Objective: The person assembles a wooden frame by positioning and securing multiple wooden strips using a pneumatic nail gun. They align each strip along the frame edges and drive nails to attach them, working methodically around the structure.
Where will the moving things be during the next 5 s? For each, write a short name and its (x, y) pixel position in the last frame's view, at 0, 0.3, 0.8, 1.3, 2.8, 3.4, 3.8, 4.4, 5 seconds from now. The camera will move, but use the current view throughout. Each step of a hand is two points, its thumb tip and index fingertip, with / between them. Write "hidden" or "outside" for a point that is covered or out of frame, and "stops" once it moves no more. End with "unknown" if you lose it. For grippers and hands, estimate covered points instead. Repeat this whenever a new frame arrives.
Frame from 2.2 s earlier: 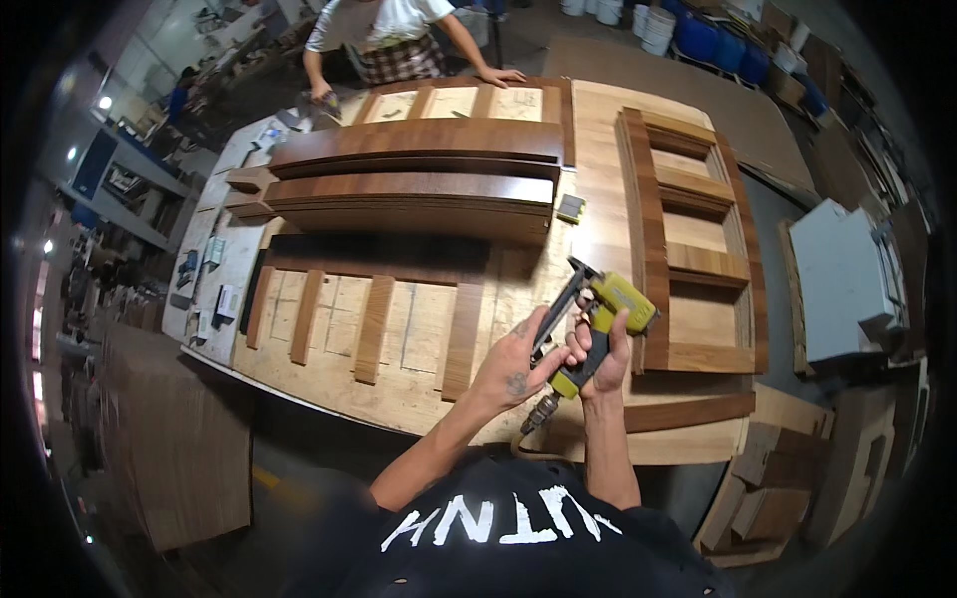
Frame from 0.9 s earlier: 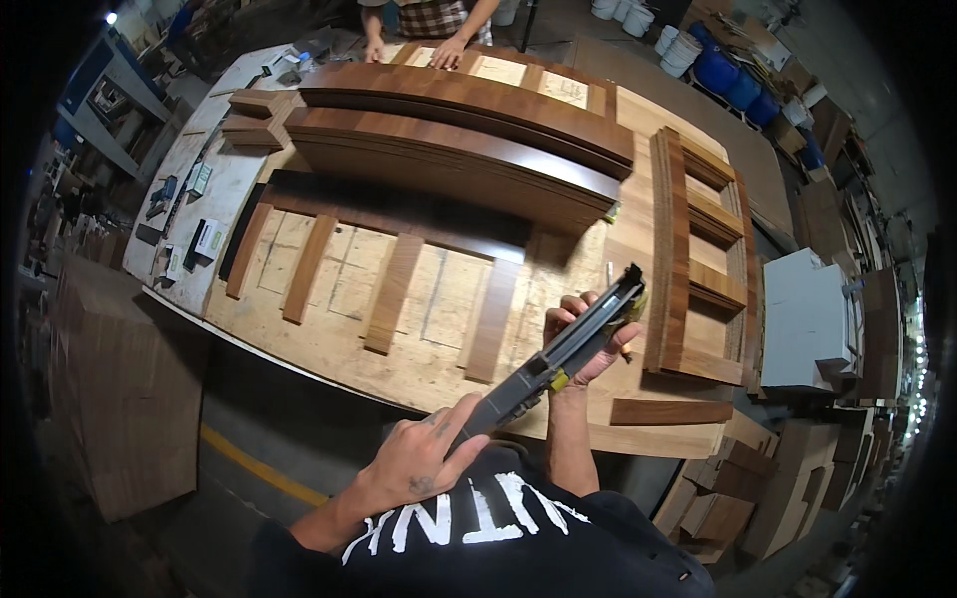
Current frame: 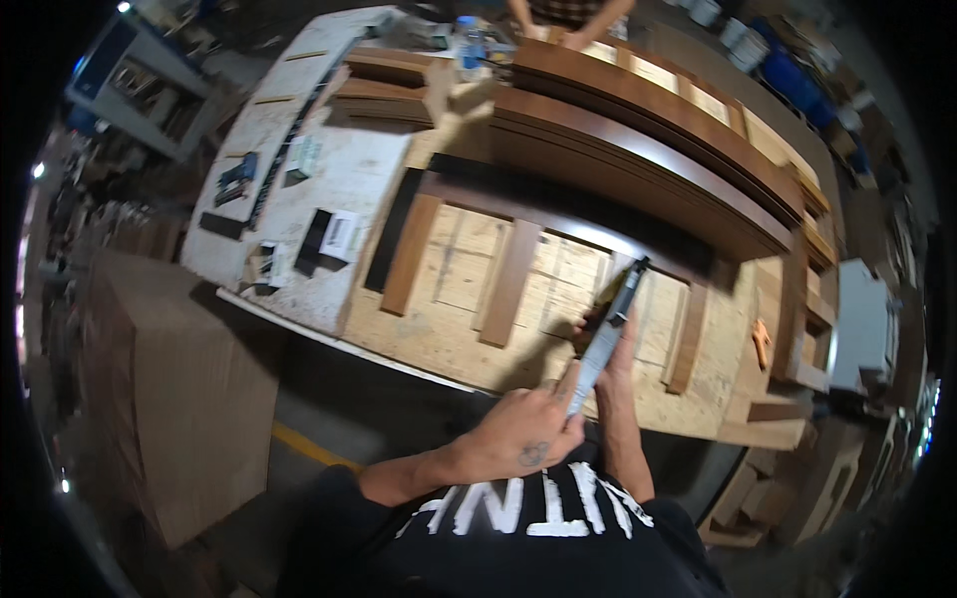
yellow pneumatic nail gun: (613, 317) (630, 295) (698, 334) (706, 359) (687, 365) (688, 368) (672, 350) (659, 325) (648, 338)
strip of metal staples: hidden hidden hidden hidden (337, 282) (336, 284) (438, 271) (680, 278) hidden
left hand: (576, 420)/(570, 363) (593, 404)/(585, 349) (272, 255)/(272, 248) (260, 240)/(260, 243) (332, 283)/(326, 275) (330, 287)/(326, 285) (413, 252)/(415, 233) (691, 287)/(685, 264) (694, 330)/(697, 313)
right hand: (637, 303)/(594, 304) (662, 288)/(622, 290) (708, 338)/(684, 322) (714, 369)/(695, 347) (690, 367)/(672, 346) (693, 366)/(673, 347) (689, 347)/(668, 334) (682, 328)/(647, 319) (676, 327)/(649, 311)

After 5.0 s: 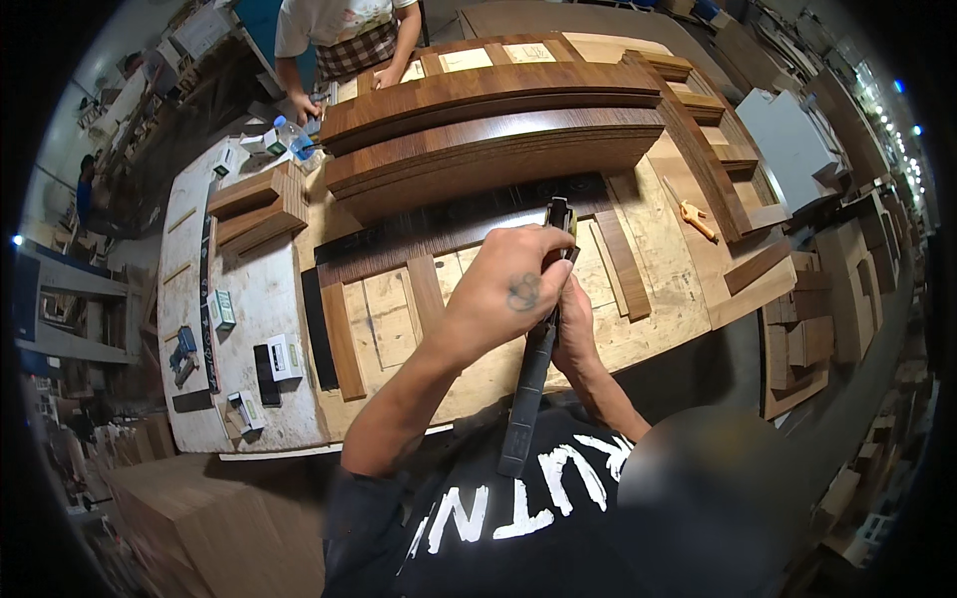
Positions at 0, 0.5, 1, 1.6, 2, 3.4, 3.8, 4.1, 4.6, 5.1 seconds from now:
yellow pneumatic nail gun: (550, 292) (542, 275) (540, 270) (595, 255) (580, 269) (728, 273) (671, 223) (658, 203) stops
left hand: (563, 262)/(561, 244) (541, 243)/(530, 221) (536, 259)/(541, 236) (358, 376)/(400, 338) (341, 383)/(372, 345) (620, 283)/(590, 267) (615, 253)/(577, 245) (617, 258)/(579, 249) stops
right hand: (566, 266)/(539, 266) (556, 264)/(527, 266) (550, 264)/(526, 261) (603, 253)/(586, 258) (597, 263)/(578, 275) (728, 290)/(718, 260) (670, 249)/(668, 217) (653, 233)/(649, 201) (613, 241)/(609, 226) (633, 241)/(629, 217)

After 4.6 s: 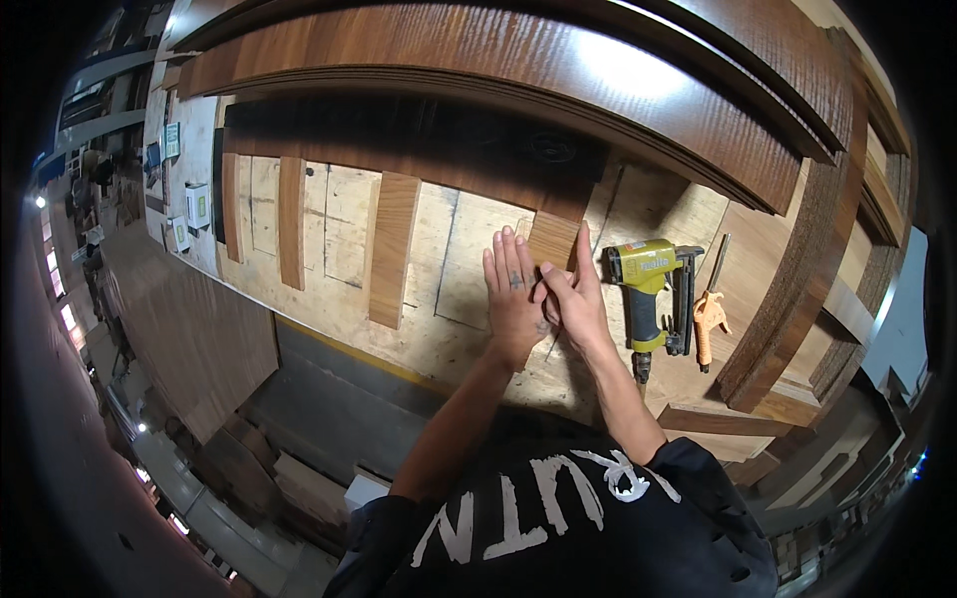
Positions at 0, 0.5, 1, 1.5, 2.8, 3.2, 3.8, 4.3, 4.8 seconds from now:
yellow pneumatic nail gun: (648, 287) (648, 287) (676, 271) (621, 248) (610, 234) (600, 239) (594, 254) (550, 250) (456, 199)
left hand: (556, 280)/(517, 237) (562, 276)/(517, 232) (573, 278)/(526, 232) (585, 294)/(536, 238) (583, 292)/(539, 233) (577, 288)/(538, 233) (449, 233)/(409, 205) (446, 238)/(404, 197) (452, 252)/(427, 207)
right hand: (548, 267)/(586, 227) (574, 290)/(612, 248) (653, 300)/(681, 277) (620, 283)/(631, 270) (618, 275)/(628, 260) (612, 280)/(622, 258) (601, 281)/(621, 277) (556, 285)/(579, 278) (468, 240)/(487, 215)

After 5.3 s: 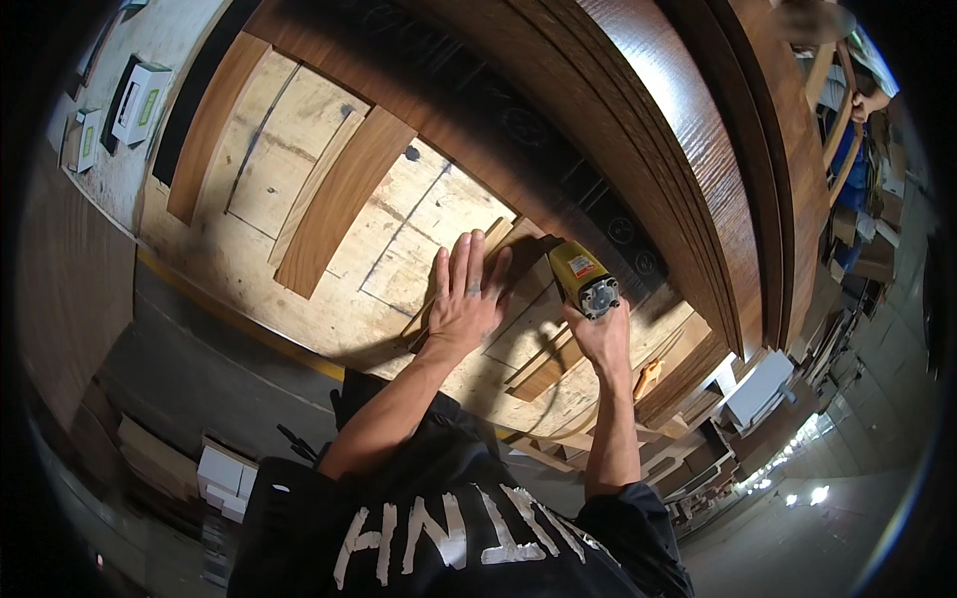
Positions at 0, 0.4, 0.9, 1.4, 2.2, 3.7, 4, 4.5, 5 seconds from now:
yellow pneumatic nail gun: (583, 278) (584, 266) (573, 260) (552, 268) (551, 295) (477, 188) (480, 196) (474, 176) (452, 160)
left hand: (507, 296)/(504, 249) (506, 292)/(505, 247) (498, 288)/(507, 241) (467, 251)/(451, 203) (516, 254)/(544, 221) (400, 195)/(396, 144) (387, 200)/(398, 149) (393, 195)/(399, 143) (401, 190)/(394, 138)
right hand: (569, 309)/(575, 291) (571, 298)/(575, 282) (559, 295)/(566, 276) (539, 294)/(551, 288) (531, 320)/(542, 312) (456, 232)/(476, 203) (457, 235)/(481, 203) (443, 220)/(467, 190) (432, 202)/(454, 181)

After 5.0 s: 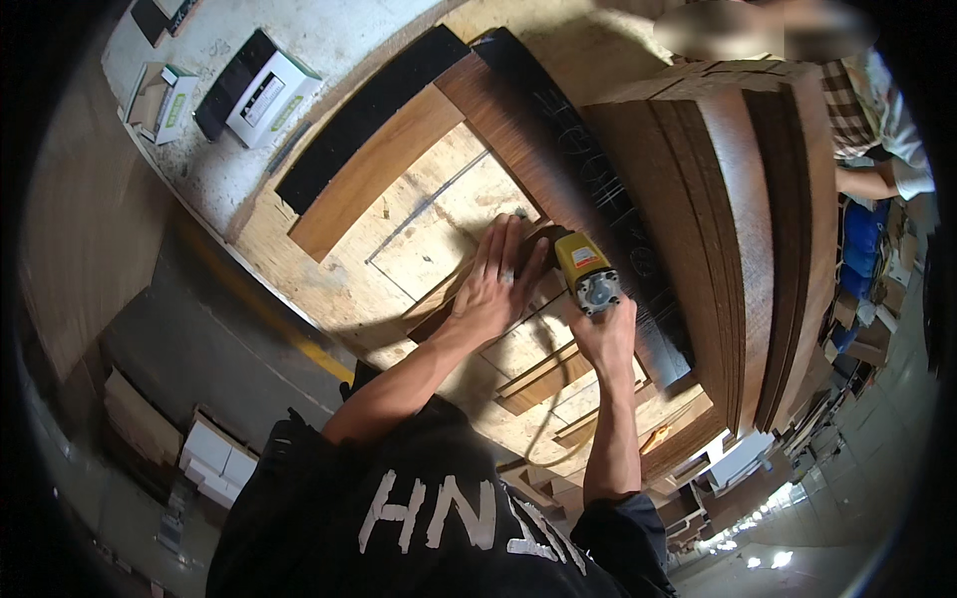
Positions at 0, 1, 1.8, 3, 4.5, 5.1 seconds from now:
yellow pneumatic nail gun: (588, 274) (582, 298) (508, 196) (510, 173) (468, 373) (497, 410)
left hand: (530, 277)/(539, 235) (426, 176)/(425, 110) (419, 191)/(416, 129) (426, 197)/(422, 131) (452, 139)/(453, 85) (440, 153)/(470, 107)
right hand: (568, 305)/(583, 289) (561, 314)/(573, 311) (470, 227)/(517, 200) (480, 198)/(498, 191) (440, 387)/(454, 389) (467, 418)/(474, 410)

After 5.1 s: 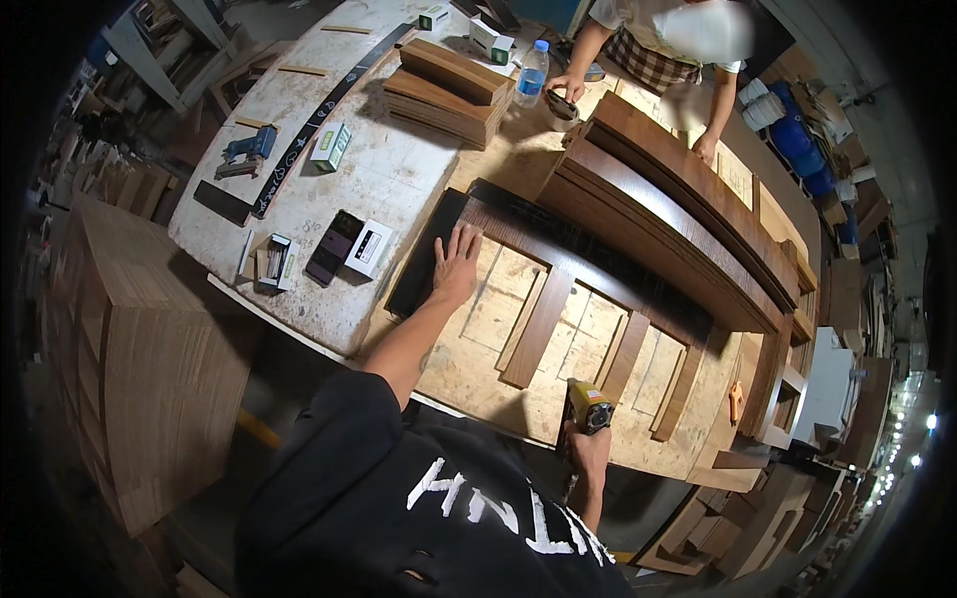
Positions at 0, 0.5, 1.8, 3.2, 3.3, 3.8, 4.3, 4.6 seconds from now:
yellow pneumatic nail gun: (588, 410) (612, 402) (504, 248) (507, 246) (518, 259) (577, 402) (617, 431) (653, 507)
left hand: (470, 271)/(475, 236) (475, 326)/(478, 316) (482, 269)/(458, 241) (480, 271)/(459, 242) (480, 271)/(458, 238) (475, 260)/(464, 226) (491, 330)/(492, 318) (417, 326)/(419, 321)
right hand: (570, 425)/(573, 423) (592, 415)/(598, 408) (492, 270)/(505, 261) (498, 267)/(505, 257) (508, 280)/(517, 268) (565, 417)/(571, 422) (596, 434)/(603, 432) (652, 498)/(648, 501)

